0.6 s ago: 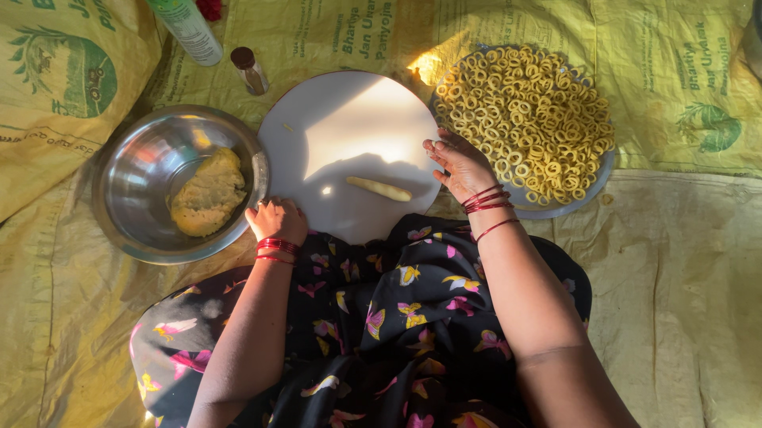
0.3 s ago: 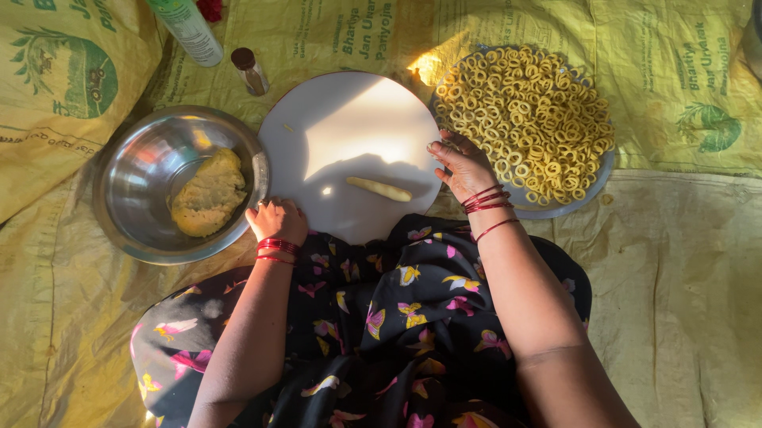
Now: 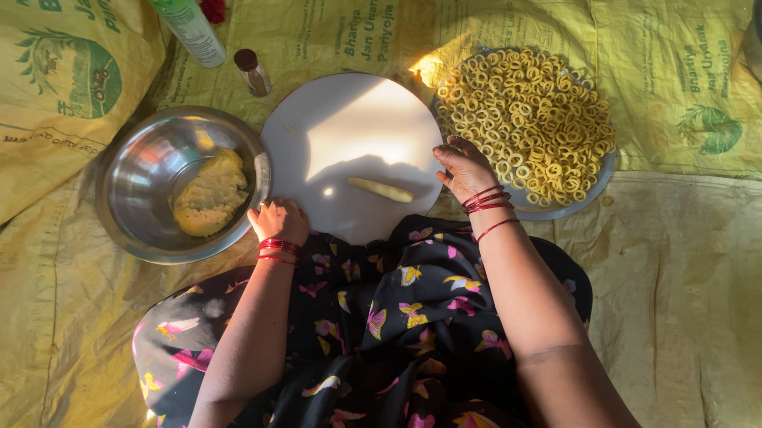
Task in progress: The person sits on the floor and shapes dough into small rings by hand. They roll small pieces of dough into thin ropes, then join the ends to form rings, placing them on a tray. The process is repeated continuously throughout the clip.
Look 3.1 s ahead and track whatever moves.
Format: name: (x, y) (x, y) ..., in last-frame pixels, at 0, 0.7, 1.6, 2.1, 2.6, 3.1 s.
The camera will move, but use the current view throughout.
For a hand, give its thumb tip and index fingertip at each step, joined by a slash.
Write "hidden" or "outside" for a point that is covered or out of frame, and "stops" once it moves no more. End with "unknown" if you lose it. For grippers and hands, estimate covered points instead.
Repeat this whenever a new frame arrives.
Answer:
left hand: (297, 209)/(291, 211) (297, 207)/(291, 210) (312, 205)/(302, 193) (311, 207)/(301, 193) (312, 208)/(301, 195) (317, 207)/(307, 193)
right hand: (440, 152)/(450, 140) (433, 152)/(440, 149) (428, 170)/(424, 160) (431, 181)/(425, 162) (424, 179)/(409, 153) (446, 155)/(443, 156)

